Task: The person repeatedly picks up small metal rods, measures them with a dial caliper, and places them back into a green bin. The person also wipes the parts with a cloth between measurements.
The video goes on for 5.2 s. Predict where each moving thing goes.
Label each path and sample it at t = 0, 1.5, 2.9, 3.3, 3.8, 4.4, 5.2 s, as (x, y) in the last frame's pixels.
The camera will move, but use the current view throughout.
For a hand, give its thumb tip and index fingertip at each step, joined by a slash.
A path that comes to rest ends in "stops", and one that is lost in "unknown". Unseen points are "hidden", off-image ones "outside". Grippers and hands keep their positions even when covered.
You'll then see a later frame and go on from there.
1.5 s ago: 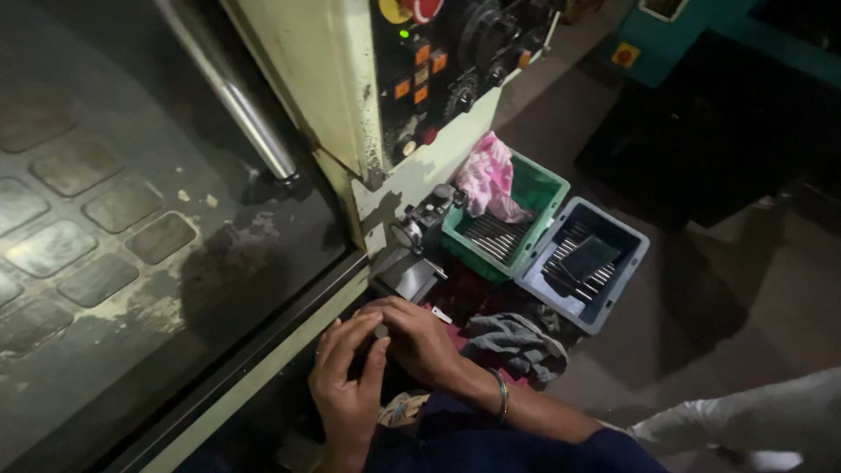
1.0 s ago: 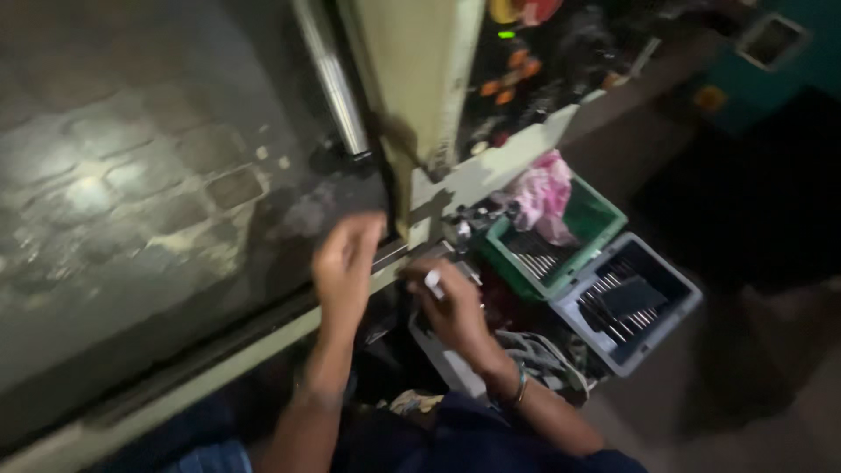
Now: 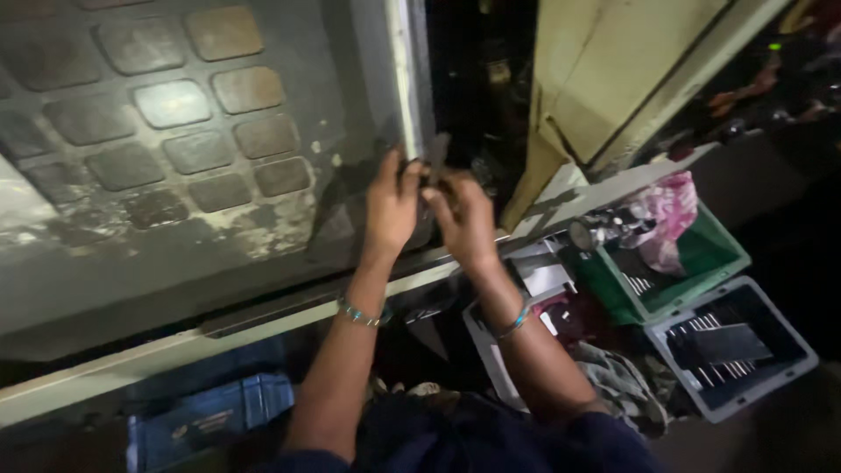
sliding machine door with steel handle: (197, 151) (96, 95) (76, 63) stops
small metal rod: (438, 159) (317, 97) (300, 78) (299, 82) (297, 88) (283, 93) (244, 62)
small metal rod: hidden hidden (268, 69) (262, 66) (270, 52) (273, 46) (278, 70)
left hand: (414, 164)/(410, 146) (359, 153)/(333, 100) (357, 131)/(357, 97) (363, 135)/(366, 103) (365, 141)/(368, 107) (373, 156)/(375, 127) (349, 143)/(355, 117)
right hand: (425, 191)/(434, 171) (320, 98)/(310, 88) (300, 53)/(276, 61) (271, 43)/(255, 61) (294, 40)/(266, 41) (295, 35)/(253, 36) (263, 54)/(253, 65)

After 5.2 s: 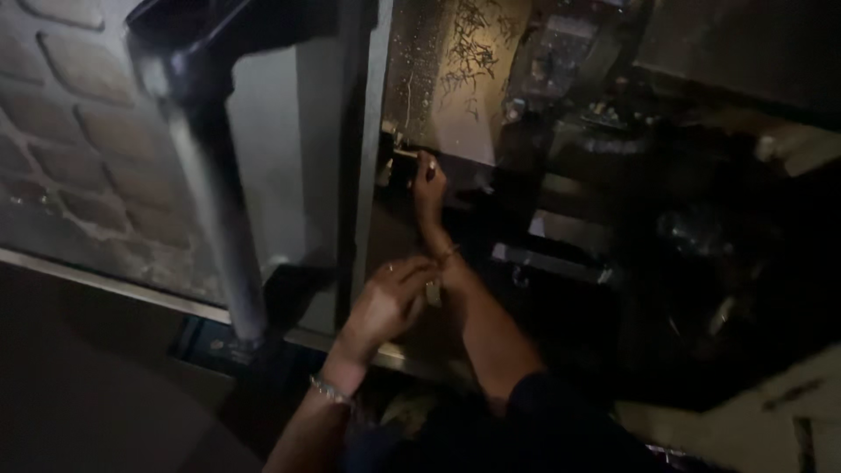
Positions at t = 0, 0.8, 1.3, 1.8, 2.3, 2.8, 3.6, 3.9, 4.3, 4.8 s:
sliding machine door with steel handle: (177, 164) (198, 239) (326, 309) (441, 327) (472, 336) (488, 314) (472, 348) stops
small metal rod: (431, 168) (303, 285) (382, 311) outside outside outside outside outside outside outside
left hand: (422, 290)/(438, 271) (252, 268)/(226, 239) (356, 310)/(337, 272) (563, 402)/(538, 343) outside/(605, 414) (655, 458)/(629, 413) outside/(621, 434) outside outside outside
right hand: (422, 154)/(413, 157) (278, 294)/(280, 277) (366, 322)/(378, 289) outside outside outside outside outside outside outside

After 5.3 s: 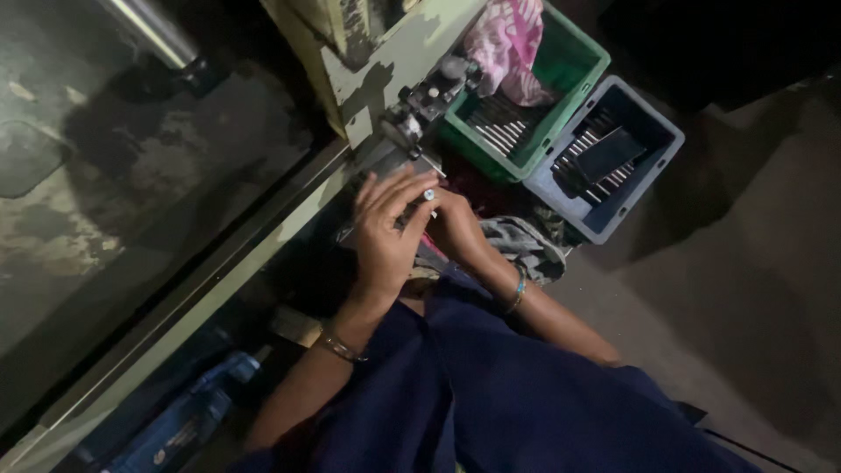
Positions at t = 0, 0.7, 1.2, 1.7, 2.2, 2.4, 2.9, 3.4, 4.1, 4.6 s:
small metal rod: (430, 200) (410, 162) (402, 154) (400, 156) (396, 156) (399, 155) (405, 148) stops
left hand: (433, 199)/(433, 178) (362, 219)/(360, 196) (352, 224)/(352, 200) (351, 222)/(354, 203) stops
right hand: (416, 213)/(414, 199) (406, 173)/(406, 158) (393, 168)/(399, 152) (395, 166)/(400, 160) (391, 168)/(395, 157) (395, 167)/(398, 157) (398, 161)/(403, 156) (398, 165)/(405, 157) (401, 164)/(407, 156) (401, 160)/(404, 150)

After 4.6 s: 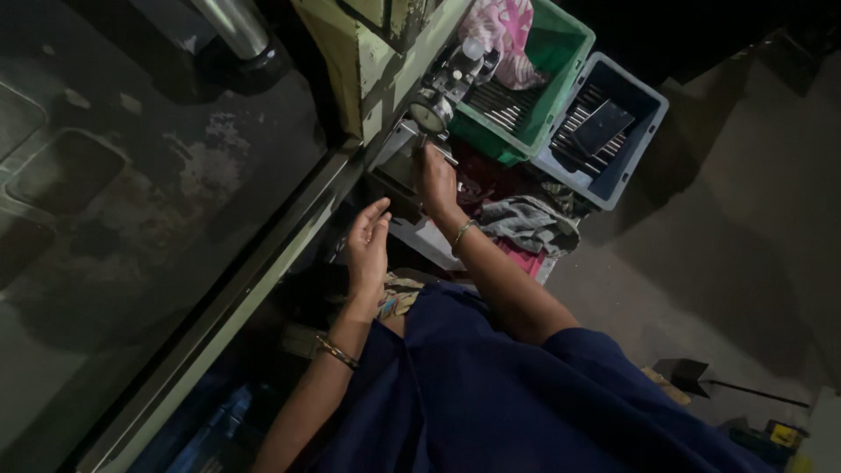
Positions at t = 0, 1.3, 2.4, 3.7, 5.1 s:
small metal rod: (422, 145) (444, 153) hidden hidden hidden
grey cloth rag: (530, 225) (530, 225) (530, 225) (530, 225) (508, 176)
left hand: (384, 220)/(385, 201) (427, 202)/(428, 183) (483, 204)/(484, 187) (508, 143)/(498, 133) (499, 193)/(492, 185)
right hand: (418, 156)/(420, 145) (446, 172)/(445, 166) (514, 107)/(515, 99) (497, 130)/(495, 131) (517, 168)/(516, 163)

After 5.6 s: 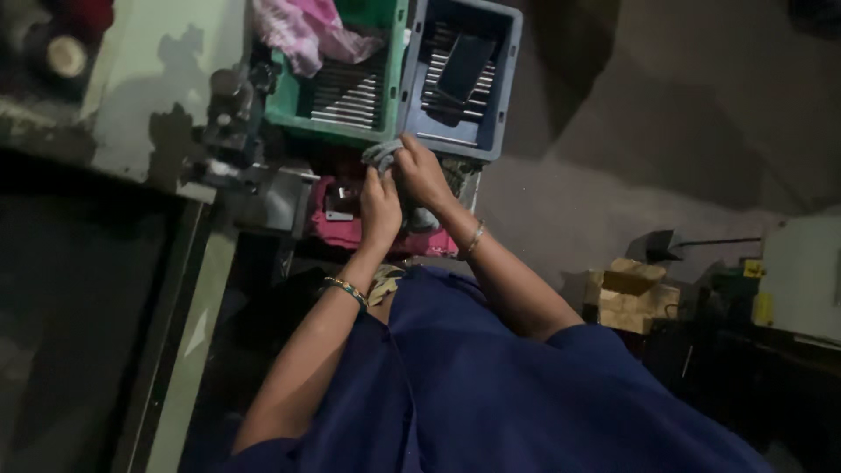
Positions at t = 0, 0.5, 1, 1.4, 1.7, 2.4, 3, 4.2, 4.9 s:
grey cloth rag: (393, 168) (413, 184) (399, 186) (399, 187) (395, 191) (394, 187) (388, 177) (364, 210) (364, 210)
bunch of metal rods: hidden hidden hidden hidden hidden (469, 128) hidden (311, 169) (354, 192)
left hand: (389, 173)/(387, 168) (397, 173)/(398, 180) (383, 178)/(382, 185) (382, 178)/(381, 188) (374, 177)/(374, 184) (380, 168)/(377, 177) (381, 157)/(369, 162) (298, 174)/(295, 147) (355, 172)/(353, 162)
right hand: (400, 147)/(399, 138) (442, 124)/(431, 112) (431, 123)/(426, 108) (435, 122)/(434, 119) (429, 111)/(431, 109) (435, 137)/(435, 128) (423, 121)/(424, 115) (346, 130)/(332, 123) (367, 217)/(352, 197)

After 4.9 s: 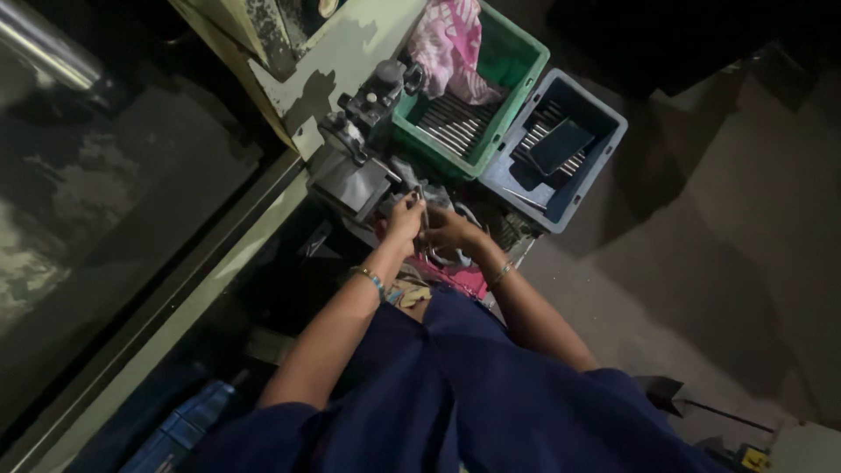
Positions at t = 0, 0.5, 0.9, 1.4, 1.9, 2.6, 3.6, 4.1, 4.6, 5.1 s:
bunch of metal rods: (420, 210) (423, 212) hidden hidden hidden (318, 261) stops
small metal rod: hidden (444, 211) (433, 210) (392, 208) (302, 217) (278, 254) (222, 271) (199, 282) (184, 294) (169, 255)
left hand: (426, 195)/(426, 187) (425, 212)/(413, 186) (424, 230)/(423, 215) (360, 210)/(362, 192) (290, 247)/(280, 229) (238, 265)/(222, 247) (191, 278)/(176, 264) (168, 294)/(153, 281) (151, 306)/(135, 293) (155, 304)/(153, 288)
right hand: (421, 237)/(414, 215) (434, 214)/(432, 207) (431, 214)/(431, 203) (368, 215)/(354, 190) (326, 198)/(318, 209) (283, 244)/(272, 235) (222, 266)/(203, 235) (198, 280)/(182, 254) (187, 294)/(165, 270) (205, 243)/(190, 222)

